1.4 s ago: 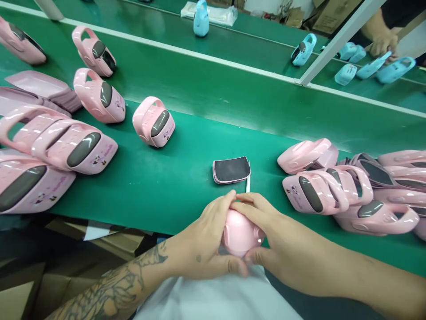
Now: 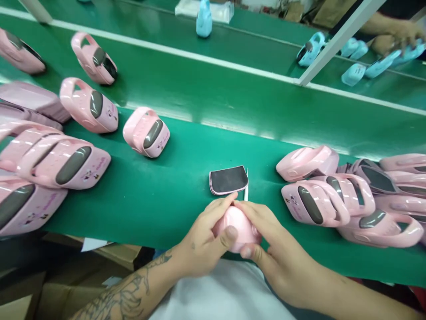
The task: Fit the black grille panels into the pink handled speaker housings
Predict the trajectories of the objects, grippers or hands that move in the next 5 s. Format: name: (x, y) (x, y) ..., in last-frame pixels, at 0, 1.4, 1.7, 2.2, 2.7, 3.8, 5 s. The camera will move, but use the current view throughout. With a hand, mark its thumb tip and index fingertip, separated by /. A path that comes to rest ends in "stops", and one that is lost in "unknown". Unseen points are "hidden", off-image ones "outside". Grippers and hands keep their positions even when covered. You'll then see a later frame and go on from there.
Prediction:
pink handled speaker: (236, 229) (251, 101) (255, 105) (274, 103) stops
pink handled speaker: (146, 133) (146, 133) (146, 133) (139, 132) (111, 116) (104, 114) (104, 114)
pink handled speaker housing: (95, 60) (95, 60) (95, 60) (95, 60) (95, 60) (95, 60) (120, 64)
pink-edged black grille panel: (228, 180) (228, 180) (228, 180) (228, 180) (228, 180) (233, 178) (268, 169)
left hand: (237, 235)/(235, 192) (201, 128)/(204, 129) (210, 152)/(211, 143) (146, 142)/(128, 123) (128, 126)/(79, 103) (206, 185)/(205, 177) (132, 55)/(125, 62)
right hand: (239, 239)/(228, 203) (258, 79)/(260, 99) (253, 94)/(259, 98) (249, 168)/(249, 165) (242, 169)/(242, 173) (247, 170)/(240, 163) (271, 151)/(246, 150)

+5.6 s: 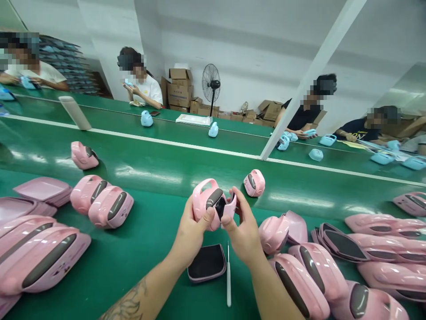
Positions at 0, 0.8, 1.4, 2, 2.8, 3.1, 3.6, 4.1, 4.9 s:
pink handled speaker housing: (208, 203) (213, 214) (203, 231) (205, 239) (207, 244) (207, 243) (209, 242) (207, 246) (205, 240)
pink-edged black grille panel: (229, 210) (218, 228) (209, 242) (207, 248) (207, 255) stops
left hand: (213, 205)/(204, 190) (219, 234)/(204, 195) (207, 233)/(203, 208) (208, 242)/(203, 215) (210, 247)/(203, 218) (210, 243)/(203, 218) (210, 241)/(203, 218) (212, 252)/(204, 217) (209, 239)/(202, 217)

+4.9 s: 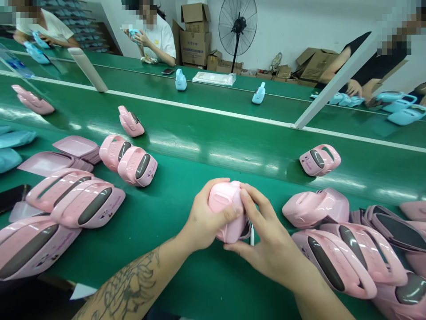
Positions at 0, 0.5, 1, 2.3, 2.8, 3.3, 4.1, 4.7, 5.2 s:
pink handled speaker housing: (225, 205) (220, 206) (224, 209) (230, 216) (250, 236) (238, 234) (240, 287) (238, 311) (239, 313)
pink-edged black grille panel: (236, 220) (231, 217) (235, 221) (227, 241) (250, 265) (237, 262) (237, 315) outside outside
left hand: (243, 207)/(230, 183) (233, 191)/(228, 185) (238, 197)/(230, 183) (192, 187)/(220, 193) (197, 230)/(236, 211) (194, 208)/(221, 209) outside/(238, 254) outside/(237, 275) outside/(236, 277)
right hand: (230, 236)/(241, 190) (228, 231)/(233, 183) (225, 248)/(236, 183) (252, 242)/(251, 204) (321, 263)/(257, 213) (305, 223)/(249, 213) (282, 282)/(277, 252) outside/(231, 286) outside/(229, 289)

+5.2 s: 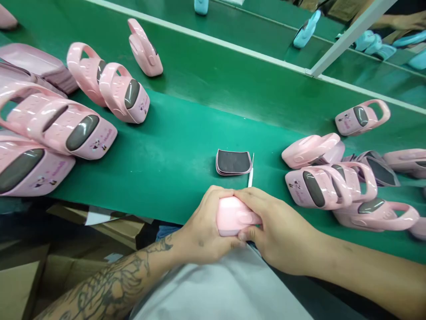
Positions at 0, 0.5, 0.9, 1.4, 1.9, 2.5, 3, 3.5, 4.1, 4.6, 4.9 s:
pink handled speaker housing: (234, 216) (221, 199) (209, 201) (195, 203) (195, 205) (231, 159) (236, 150) (256, 86) (270, 95) stops
pink-edged black grille panel: (229, 232) (214, 210) (204, 216) (193, 218) (192, 220) (241, 170) (242, 164) (252, 132) (262, 101) stops
left hand: (245, 242)/(234, 193) (223, 214)/(211, 181) (184, 196)/(203, 181) (155, 184)/(188, 185) (148, 194)/(192, 190) (235, 182)/(218, 126) (236, 159)/(218, 110) (200, 130)/(204, 124) (204, 139)/(205, 146) (201, 149)/(211, 151) (208, 161)/(216, 163)
right hand: (244, 227)/(227, 203) (231, 220)/(242, 178) (209, 216)/(219, 183) (205, 227)/(211, 187) (198, 231)/(206, 193) (265, 154)/(231, 144) (269, 140)/(242, 133) (255, 86)/(263, 87) (243, 176)/(256, 168) unknown

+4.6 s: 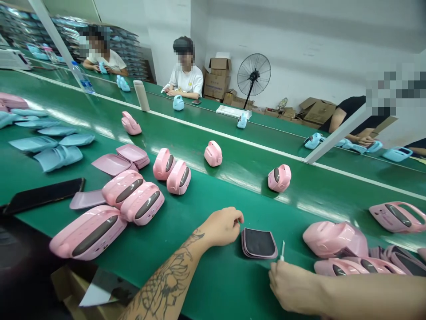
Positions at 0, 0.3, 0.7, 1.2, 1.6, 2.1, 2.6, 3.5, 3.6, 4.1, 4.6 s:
pink handled speaker housing: (213, 154) (213, 154) (213, 154) (213, 154) (227, 153) (266, 185) (267, 185) (261, 194) stops
pink-edged black grille panel: (259, 243) (262, 245) (274, 235) (285, 215) (286, 201) (270, 193) (270, 192) (262, 207) stops
left hand: (237, 225)/(245, 227) (244, 238)/(252, 242) (260, 234)/(261, 240) (253, 189)/(252, 172) (229, 152)/(223, 147) (265, 190)/(259, 173) (272, 215)/(250, 169) (270, 198)/(265, 190) (270, 199)/(264, 189) (271, 200)/(263, 188) (269, 201)/(260, 188)

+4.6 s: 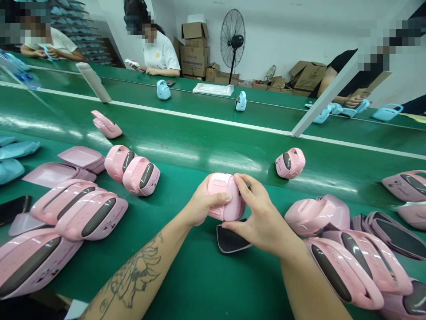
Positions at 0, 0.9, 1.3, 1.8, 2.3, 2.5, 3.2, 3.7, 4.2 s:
pink handled speaker housing: (221, 193) (222, 195) (221, 195) (220, 193) (218, 193) (215, 195) (215, 180) (226, 181) (230, 183)
pink-edged black grille panel: (233, 204) (233, 204) (233, 204) (231, 203) (229, 204) (226, 206) (224, 190) (225, 196) (228, 198)
left hand: (232, 196)/(228, 179) (235, 194)/(231, 182) (236, 194)/(233, 181) (234, 194)/(226, 176) (237, 201)/(222, 172) (236, 204)/(222, 174) (210, 201)/(211, 159) (225, 202)/(218, 165) (226, 202)/(222, 167)
right hand: (226, 221)/(233, 175) (224, 223)/(231, 174) (221, 225)/(231, 175) (221, 226)/(232, 173) (219, 217)/(229, 179) (221, 218)/(227, 182) (240, 189)/(216, 188) (232, 206)/(233, 177) (236, 206)/(234, 178)

